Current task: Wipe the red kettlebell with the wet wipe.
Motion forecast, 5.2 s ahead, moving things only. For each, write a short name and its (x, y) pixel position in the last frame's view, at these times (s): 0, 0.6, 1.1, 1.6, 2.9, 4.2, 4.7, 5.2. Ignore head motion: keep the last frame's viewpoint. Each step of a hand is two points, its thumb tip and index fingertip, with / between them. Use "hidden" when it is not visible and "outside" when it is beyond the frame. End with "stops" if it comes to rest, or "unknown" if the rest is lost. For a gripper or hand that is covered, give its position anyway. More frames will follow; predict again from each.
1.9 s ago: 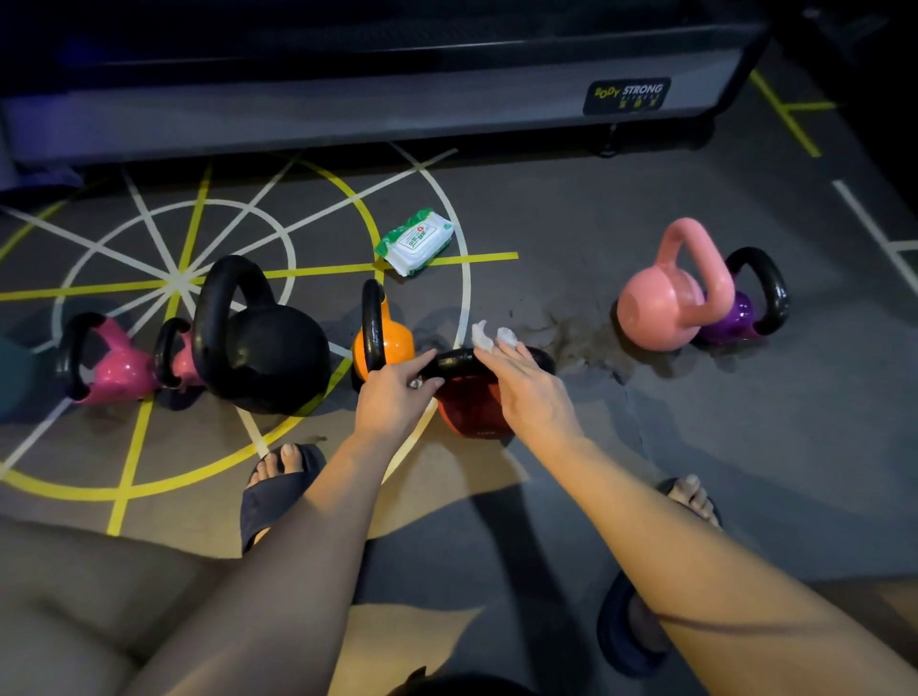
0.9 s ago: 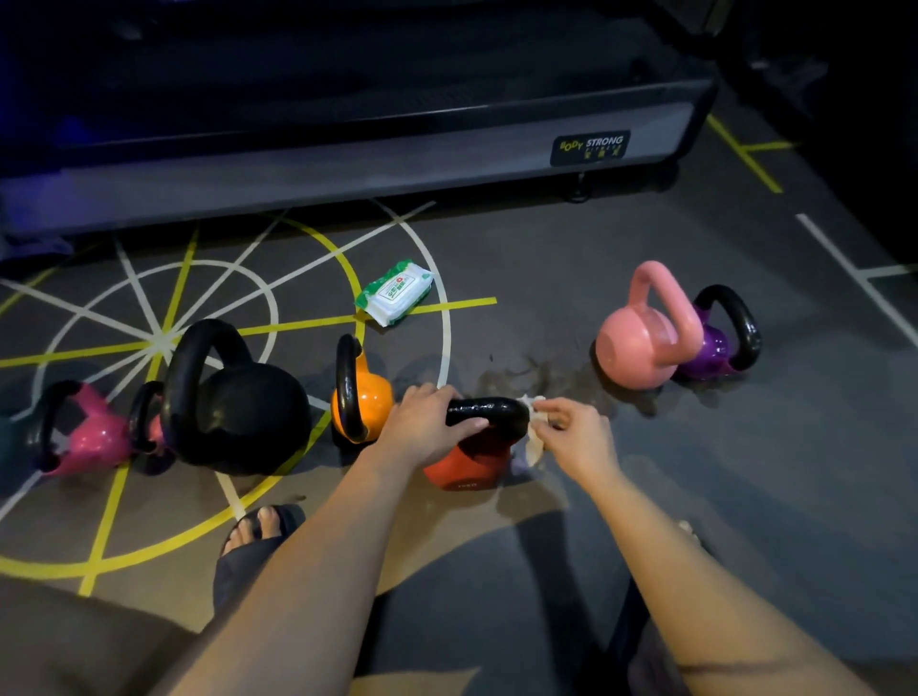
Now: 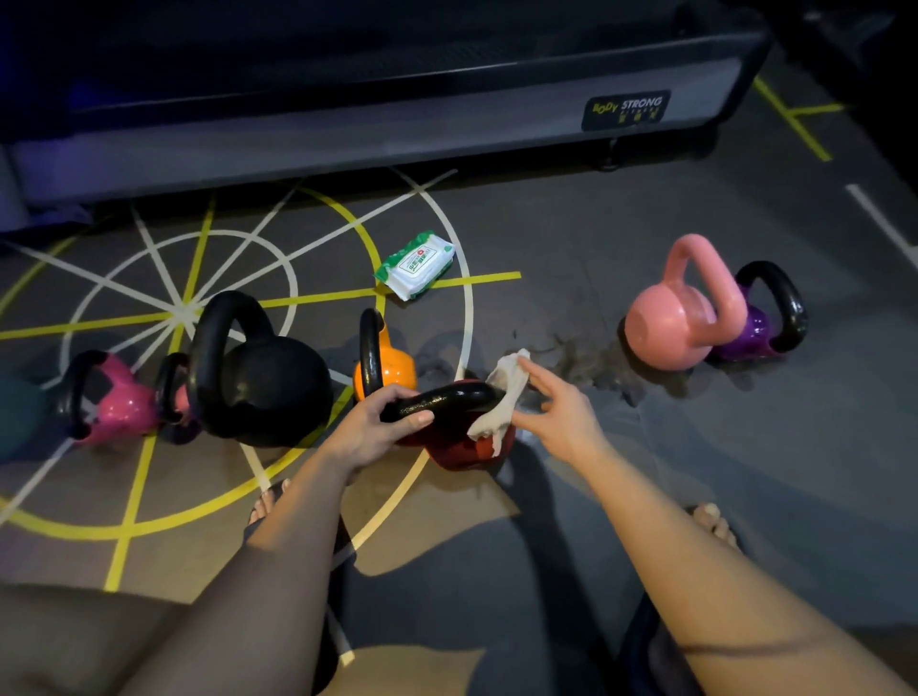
red kettlebell with black handle: (459, 426) (437, 428) (447, 425) (442, 428) (443, 424) (444, 425) (455, 420) (460, 418)
white wet wipe: (501, 399) (484, 415) (483, 434) (471, 434) (493, 413) (470, 409) (494, 390) (473, 377)
right hand: (505, 418)/(520, 362) (472, 431)/(490, 364) (489, 432)/(477, 390) (480, 422)/(468, 371) (503, 445)/(472, 370) (479, 435)/(479, 377) (497, 416)/(494, 379) (477, 411)/(464, 373)

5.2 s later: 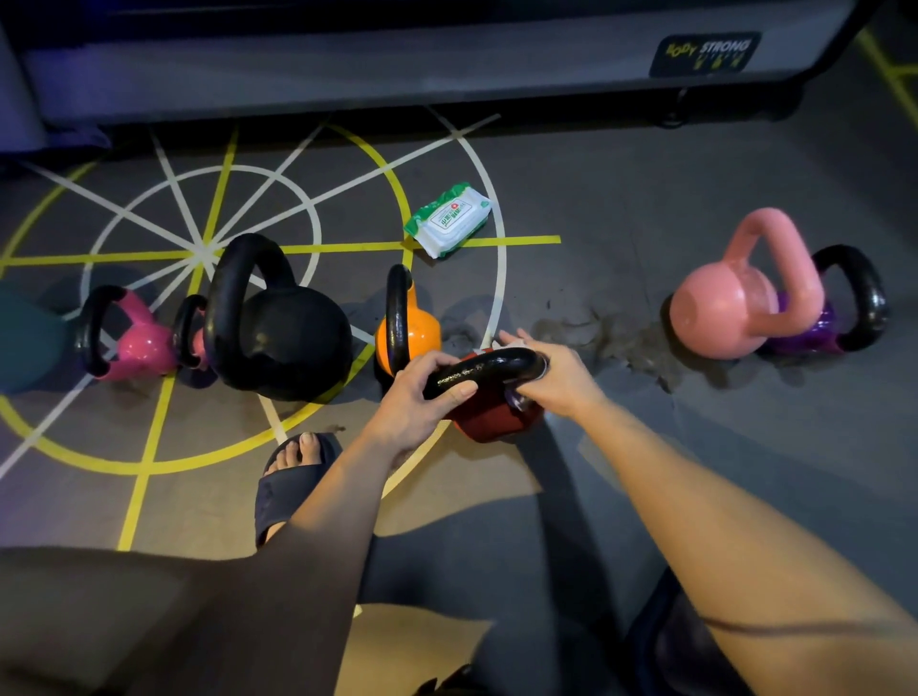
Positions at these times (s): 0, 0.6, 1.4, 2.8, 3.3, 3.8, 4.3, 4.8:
red kettlebell with black handle: (492, 395) (472, 405) (476, 407) (492, 409) (497, 410) (484, 421) (498, 396) (518, 393)
white wet wipe: (505, 349) (486, 361) (490, 365) (489, 377) hidden hidden hidden (541, 366)
left hand: (479, 381)/(469, 368) (461, 411)/(453, 392) (469, 417)/(458, 398) (480, 416)/(469, 395) (489, 413)/(475, 392) (492, 424)/(473, 396) (496, 401)/(474, 350) (505, 390)/(492, 351)
right hand: (506, 385)/(495, 343) (495, 387)/(495, 365) (498, 392)/(496, 360) (529, 398)/(507, 366) (507, 416)/(504, 397) (499, 412)/(487, 384) (510, 405)/(482, 353) (578, 401)/(550, 329)

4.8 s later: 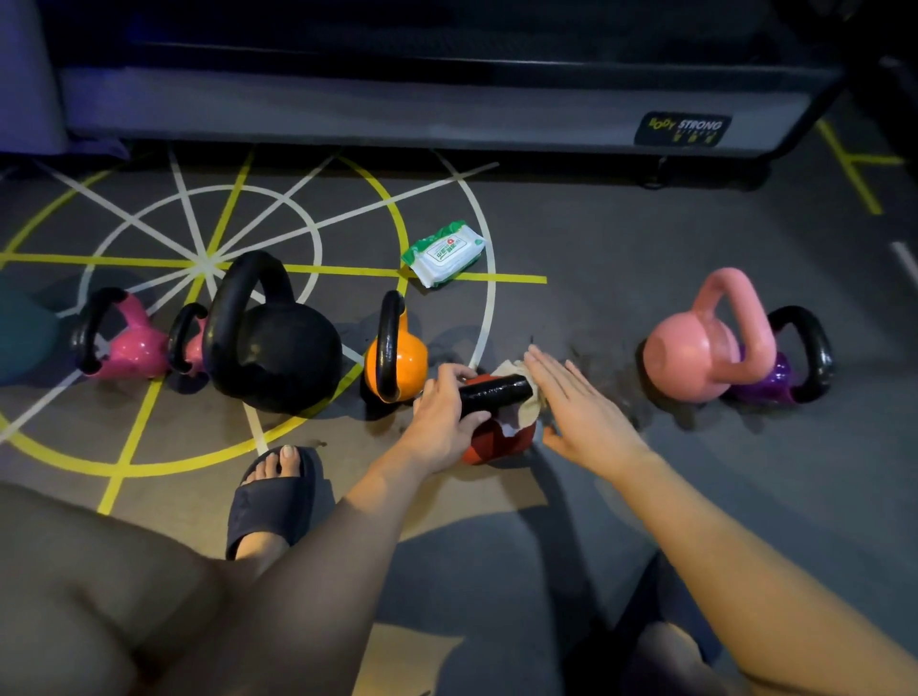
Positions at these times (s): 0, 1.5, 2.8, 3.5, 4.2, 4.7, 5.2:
red kettlebell with black handle: (496, 418) (494, 424) (491, 419) (475, 424) (512, 411) (499, 418) (521, 407)
white wet wipe: (519, 395) hidden hidden hidden (507, 384) (500, 381) (489, 385)
left hand: (484, 414)/(474, 376) (487, 426)/(468, 388) (486, 413)/(470, 363) (444, 416)/(428, 392) (501, 404)/(488, 349) (473, 408)/(471, 379) (521, 394)/(506, 360)
right hand: (552, 430)/(530, 361) (508, 426)/(505, 397) (516, 388)/(515, 378) (483, 408)/(466, 391) (548, 403)/(528, 342) (545, 390)/(533, 367) (550, 386)/(530, 345)

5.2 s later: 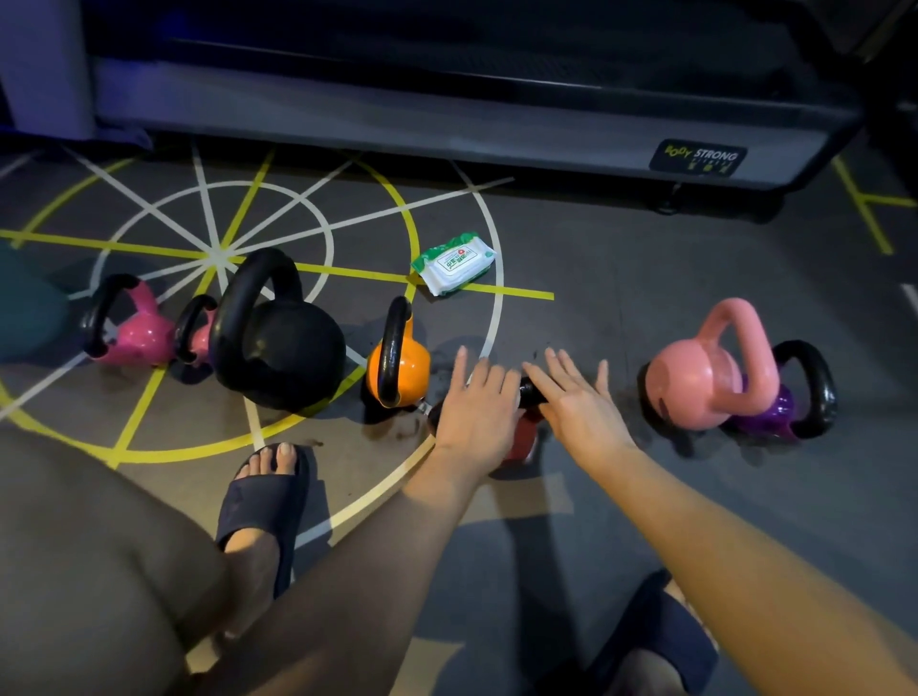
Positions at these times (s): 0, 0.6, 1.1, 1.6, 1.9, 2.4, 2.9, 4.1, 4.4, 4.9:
red kettlebell with black handle: (519, 422) (498, 427) (514, 420) (497, 425) (496, 425) (498, 425) (502, 425) (500, 425) (497, 426) (493, 426)
white wet wipe: (489, 397) (475, 401) (455, 361) (460, 405) (456, 405) (453, 405) (465, 406) hidden hidden (444, 395)
left hand: (520, 409)/(508, 374) (466, 423)/(456, 391) (492, 424)/(493, 367) (466, 425)/(454, 401) (475, 433)/(464, 419) (469, 422)/(441, 398) (473, 419)/(469, 381) (470, 426)/(463, 404) (471, 441)/(471, 416) (464, 424)/(442, 402)

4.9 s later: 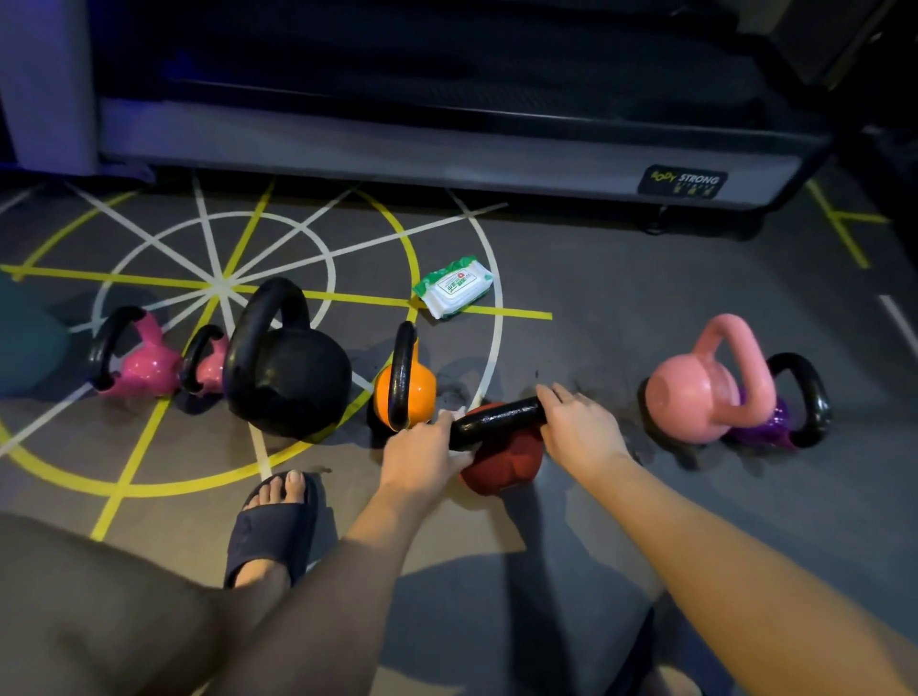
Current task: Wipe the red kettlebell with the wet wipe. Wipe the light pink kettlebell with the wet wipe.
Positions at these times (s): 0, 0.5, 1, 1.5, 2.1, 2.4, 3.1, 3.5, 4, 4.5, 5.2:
red kettlebell with black handle: (501, 446) (495, 453) (499, 459) (536, 431) (497, 385) (497, 383) stops
white wet wipe: (455, 418) (422, 420) (418, 431) (508, 410) (466, 377) (469, 364) (563, 324) (622, 357) (609, 375) (549, 397) (538, 395)
light pink kettlebell: (704, 386) (704, 386) (704, 386) (704, 386) (704, 386) (704, 386) (704, 386) (704, 386) (678, 403) (575, 470) (589, 489)
left hand: (476, 446)/(453, 424) (414, 447)/(404, 412) (414, 430)/(414, 443) (524, 406)/(519, 415) (482, 359)/(486, 376) (485, 357)/(476, 365) (562, 330)/(561, 330) (616, 355)/(620, 356) (603, 372)/(607, 375) (547, 395)/(548, 398) (536, 395)/(529, 392)
right hand: (555, 422)/(543, 397) (469, 456)/(480, 414) (464, 438)/(501, 430) (534, 377)/(545, 392) (488, 335)/(503, 348) (474, 321)/(501, 341) (675, 337)/(694, 342) (718, 348)/(752, 366) (690, 374)/(697, 386) (598, 468)/(619, 471) (701, 394)/(701, 431)

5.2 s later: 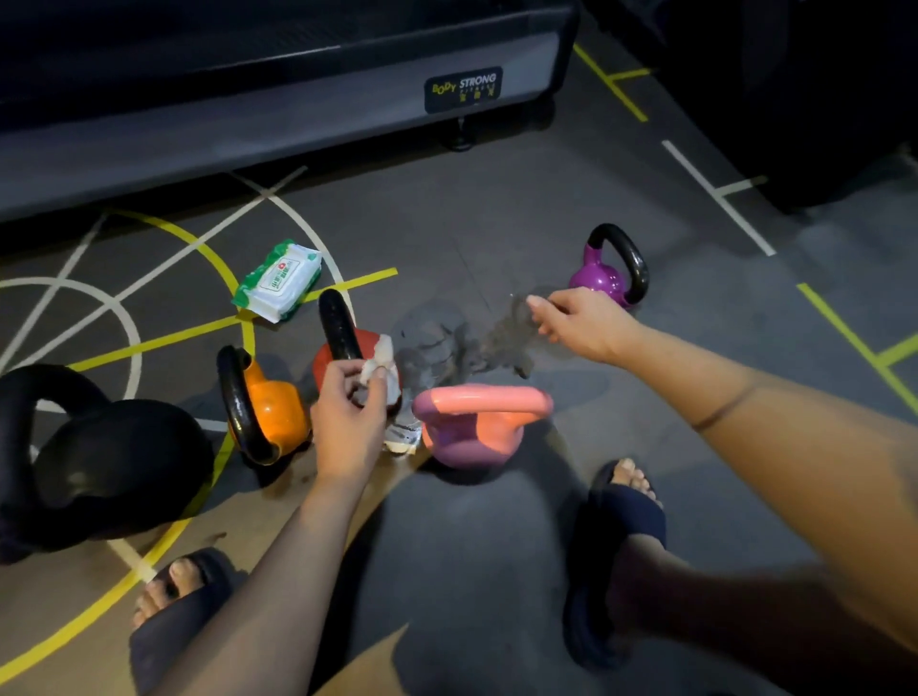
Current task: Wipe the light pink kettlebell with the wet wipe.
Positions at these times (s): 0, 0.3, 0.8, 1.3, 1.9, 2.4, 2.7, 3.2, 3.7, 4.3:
white wet wipe: (382, 369) (483, 340) (603, 354) (538, 413) (493, 398) (445, 378) (468, 426) (459, 411) (464, 416) hidden
light pink kettlebell: (475, 425) (475, 425) (475, 425) (472, 423) (446, 428) (432, 429) (428, 442) (428, 441) (438, 437) (437, 441)
left hand: (380, 370)/(372, 370) (493, 339)/(469, 365) (488, 381)/(482, 377) (455, 426)/(447, 400) (408, 461)/(408, 427) (385, 468)/(385, 438) (367, 488)/(374, 454) (379, 481)/(383, 445) (393, 479)/(396, 442) (394, 480)/(396, 447)
right hand: (528, 300)/(542, 332) (514, 384)/(511, 338) (605, 378)/(588, 357) (546, 420)/(534, 415) (499, 408)/(489, 383) (464, 398)/(448, 365) (481, 437)/(465, 417) (480, 425)/(467, 377) (473, 440)/(485, 378) (482, 430)/(459, 389)

